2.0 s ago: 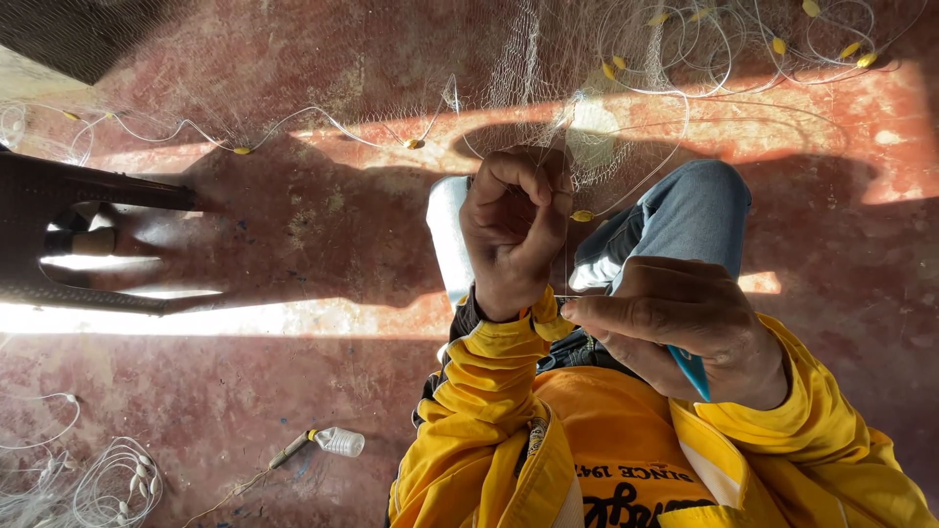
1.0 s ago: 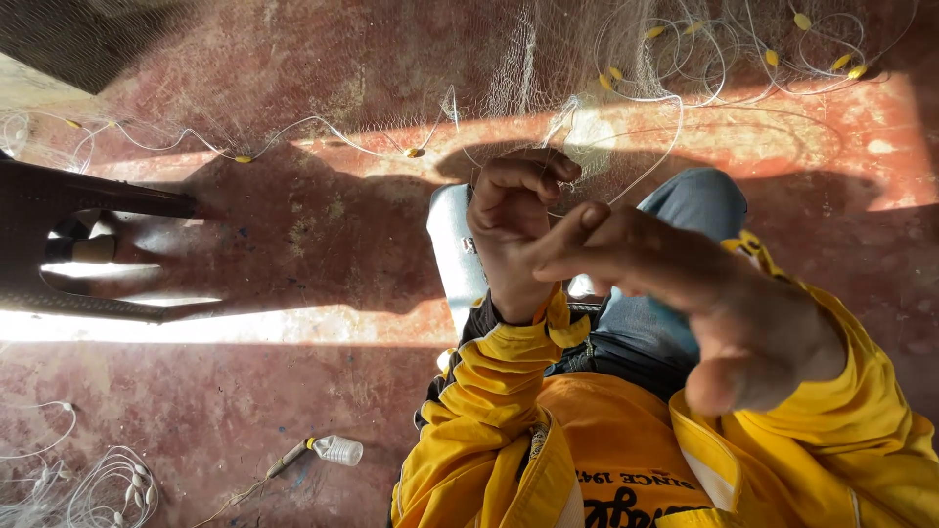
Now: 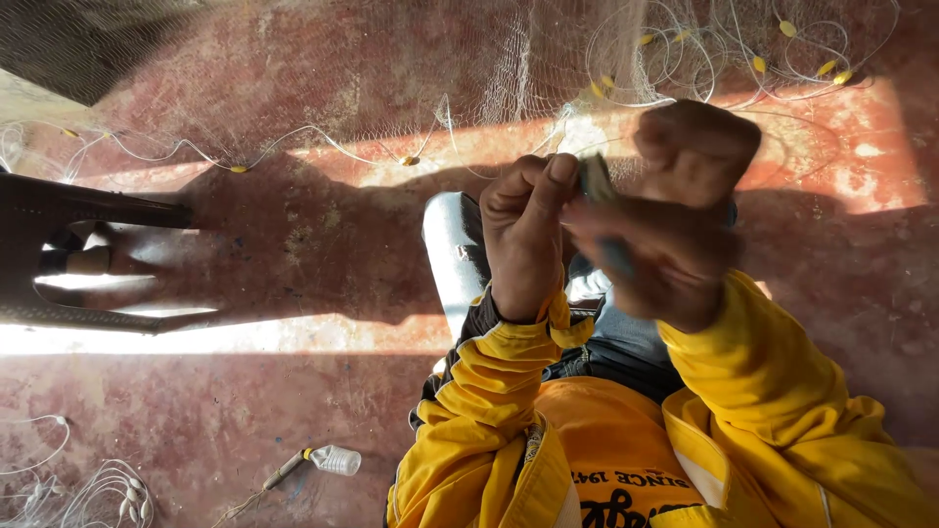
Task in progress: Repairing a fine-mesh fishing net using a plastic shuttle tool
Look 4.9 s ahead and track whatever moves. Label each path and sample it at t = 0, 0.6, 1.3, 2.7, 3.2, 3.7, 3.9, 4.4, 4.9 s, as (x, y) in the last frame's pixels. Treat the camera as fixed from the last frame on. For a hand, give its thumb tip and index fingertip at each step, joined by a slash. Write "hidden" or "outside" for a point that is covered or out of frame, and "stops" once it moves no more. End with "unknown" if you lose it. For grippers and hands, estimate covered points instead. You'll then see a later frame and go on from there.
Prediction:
blue plastic netting shuttle: (609, 227) (728, 210) (746, 357) (597, 259) (643, 200) (820, 194) (829, 247) (601, 210) (607, 210)
left hand: (563, 167)/(555, 211) (537, 162)/(540, 192) (565, 166)/(526, 205) (502, 197)/(587, 205) (561, 211)/(559, 209) (504, 217)/(535, 218) (508, 218)/(538, 213) (542, 223)/(546, 218) (524, 210)/(548, 213)
right hand: (637, 206)/(612, 189) (672, 213)/(660, 197) (644, 335)/(631, 314) (590, 299)/(594, 286) (657, 222)/(635, 191) (875, 233)/(912, 206) (820, 257)/(827, 227) (606, 219)/(598, 195) (612, 211)/(610, 197)

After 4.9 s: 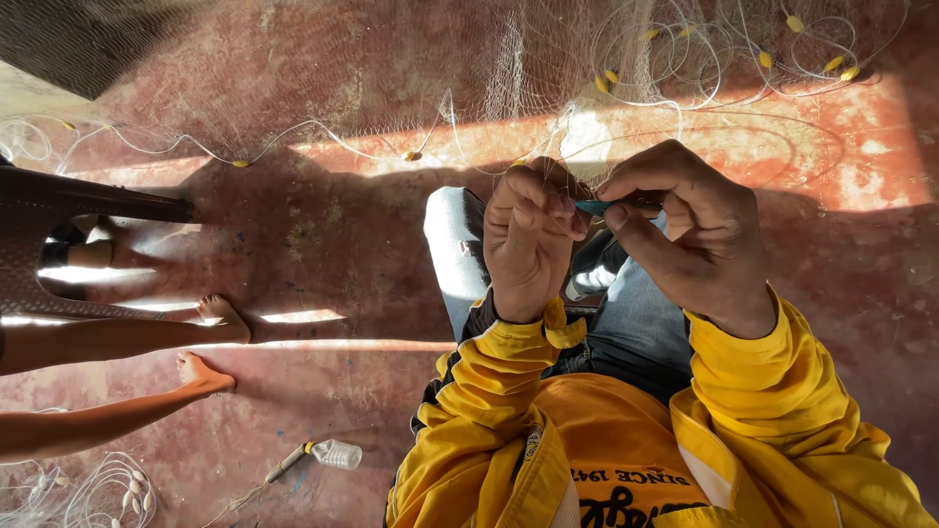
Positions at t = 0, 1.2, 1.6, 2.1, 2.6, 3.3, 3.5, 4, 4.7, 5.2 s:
blue plastic netting shuttle: (609, 205) (605, 202) (604, 204) (818, 293) (689, 272) (858, 298) (880, 258) (723, 149) (592, 105) outside
left hand: (525, 206)/(548, 209) (548, 227)/(549, 219) (540, 219)/(562, 218) (573, 213)/(549, 198) (569, 208)/(543, 201) (564, 208)/(534, 214) (569, 208)/(538, 216) (521, 205)/(493, 204) (524, 220)/(504, 217) (519, 208)/(502, 202)
right hand: (613, 206)/(612, 192) (615, 202)/(606, 194) (613, 210)/(611, 188) (774, 289)/(728, 293) (647, 281)/(635, 276) (777, 316)/(742, 286) (803, 268)/(776, 257) (716, 181)/(675, 143) (592, 112)/(614, 71) outside/(938, 134)

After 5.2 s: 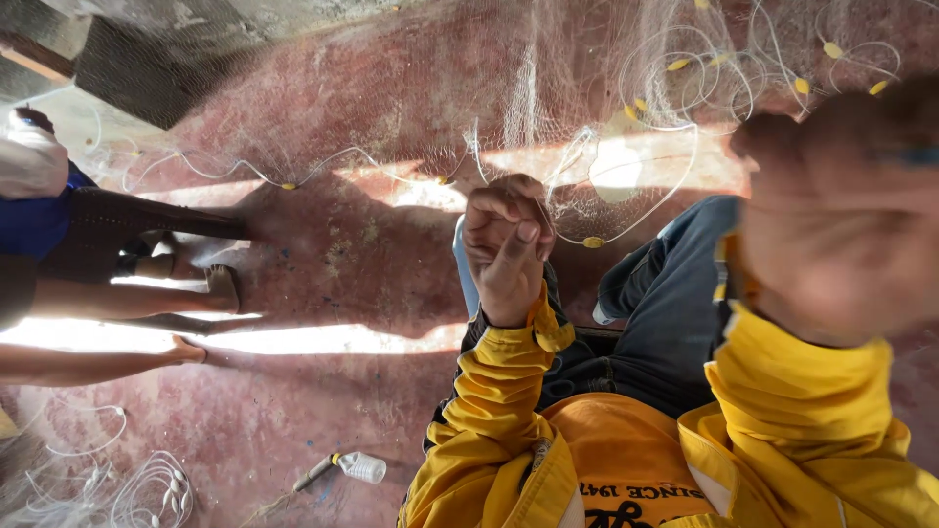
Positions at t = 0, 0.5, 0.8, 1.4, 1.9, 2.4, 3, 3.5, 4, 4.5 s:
blue plastic netting shuttle: (910, 155) (783, 246) (638, 345) (600, 205) (871, 270) (729, 330) (645, 328) (633, 335) (654, 384) hidden
left hand: (532, 225)/(517, 219) (529, 225)/(511, 226) (568, 218)/(536, 229) (567, 215)/(529, 228) (540, 193)/(521, 212) (520, 204)/(516, 209) (519, 217)/(516, 225) (519, 218)/(516, 226) (577, 219)/(531, 244) (531, 174)/(511, 226)
right hand: outside/(879, 157) (784, 275)/(748, 270) (637, 344)/(601, 361) (609, 215)/(596, 185) (923, 317)/(889, 319) (721, 346)/(698, 335) (649, 327)/(620, 335) (631, 331)/(606, 343) (653, 383)/(622, 396) (640, 225)/(621, 225)

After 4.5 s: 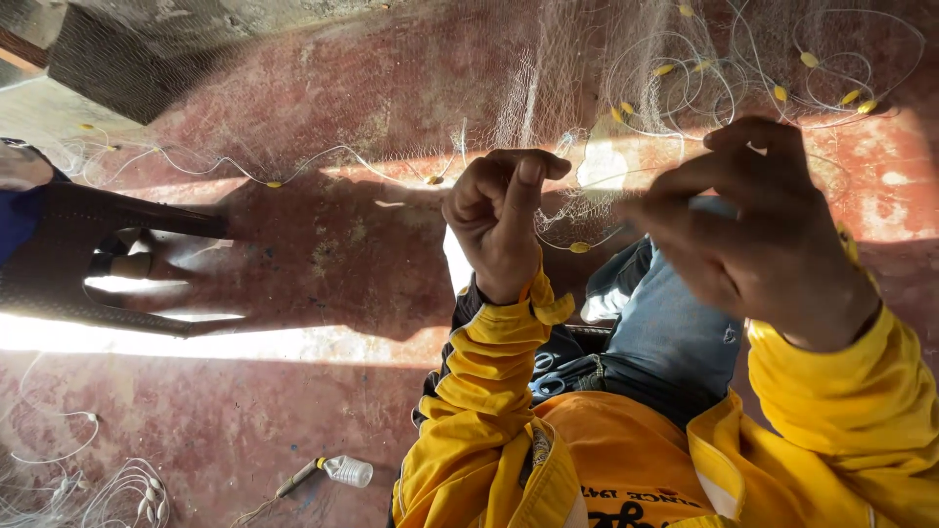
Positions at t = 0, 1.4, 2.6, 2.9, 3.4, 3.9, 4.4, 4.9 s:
blue plastic netting shuttle: hidden (681, 189) (691, 323) (653, 325) (640, 152) (640, 273) (627, 159) (664, 282)
left hand: (531, 162)/(509, 215) (542, 155)/(520, 201) (577, 206)/(508, 231) (615, 221)/(527, 244) (560, 185)/(527, 229) (568, 184)/(532, 223) (571, 184)/(542, 226) (563, 180)/(537, 222)
right hand: (639, 213)/(621, 213) (650, 170)/(650, 128) (650, 359)/(611, 271) (661, 345)/(589, 284) (650, 134)/(635, 158) (632, 284)/(727, 241) (631, 148)/(627, 163) (639, 278)/(656, 291)

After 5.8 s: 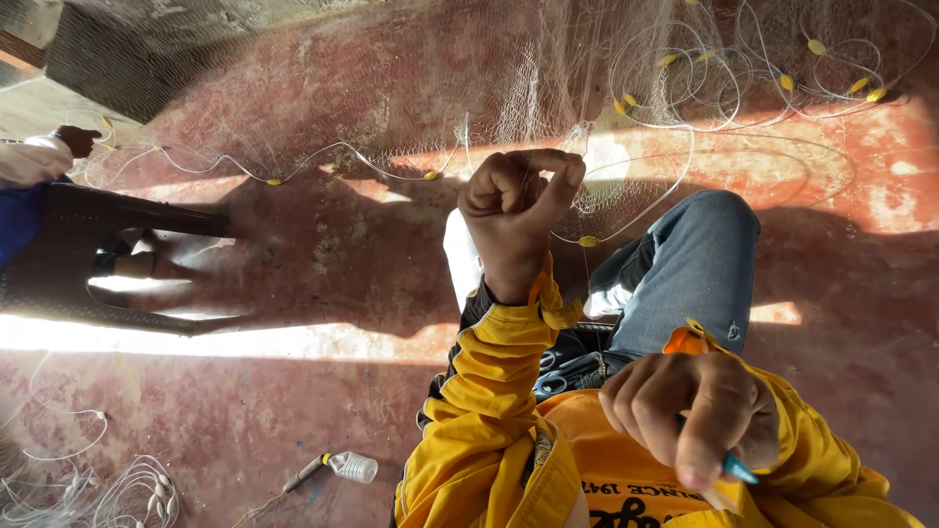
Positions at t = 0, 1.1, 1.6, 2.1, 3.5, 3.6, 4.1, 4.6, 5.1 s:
blue plastic netting shuttle: (734, 466) (645, 313) (577, 206) (522, 276) (582, 186) (575, 193) (744, 249) (655, 131) (642, 106)
fine-mesh fishing net with yellow floats: (572, 120) (525, 136) (505, 145) (500, 147) (543, 130) stops
left hand: (578, 170)/(511, 214) (452, 223)/(446, 213) (452, 249)/(458, 226) (467, 256)/(475, 233) (531, 197)/(508, 207) (535, 197)/(511, 208) (512, 201)/(500, 191) (529, 206)/(507, 189) (543, 194)/(508, 192)
right hand: (736, 459)/(692, 488) (664, 320)/(624, 297) (575, 207)/(544, 212) (521, 277)/(490, 263) (597, 169)/(587, 178) (593, 181)/(594, 183) (740, 247)/(711, 217) (608, 160)/(608, 148) (581, 134)/(588, 139)

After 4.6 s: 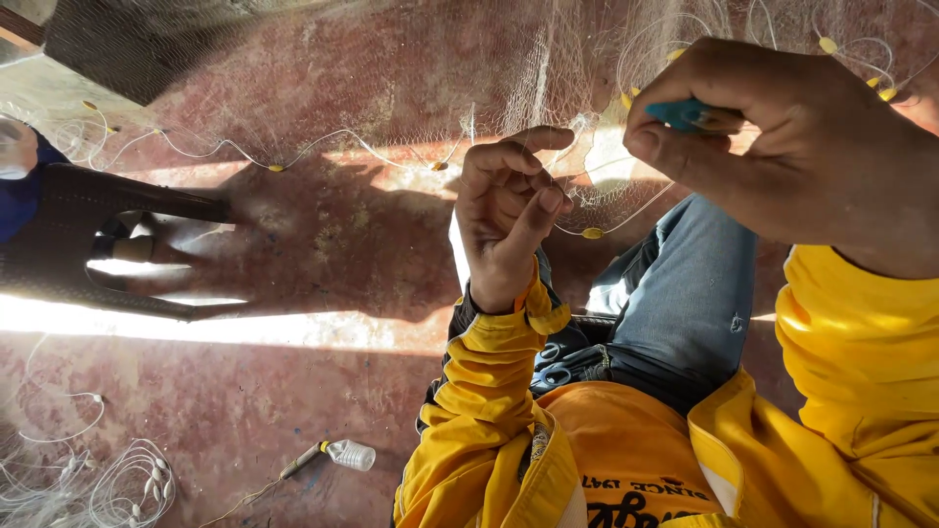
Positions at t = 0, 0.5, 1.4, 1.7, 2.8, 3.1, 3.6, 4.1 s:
blue plastic netting shuttle: (690, 116) (680, 88) (731, 35) (730, 34) (592, 201) (606, 211) (623, 336) (624, 201)
left hand: (552, 192)/(530, 174) (566, 181)/(530, 177) (565, 169)/(533, 175) (565, 168)/(533, 173) (548, 247)/(518, 211) (534, 226)/(534, 208) (517, 236)/(544, 199) (562, 238)/(550, 210)
right hand: (638, 145)/(639, 133) (614, 117)/(620, 122) (655, 71)/(646, 72) (655, 66)/(650, 69) (605, 204)/(587, 185) (606, 215)/(604, 195) (633, 358)/(648, 385) (622, 211)/(619, 184)

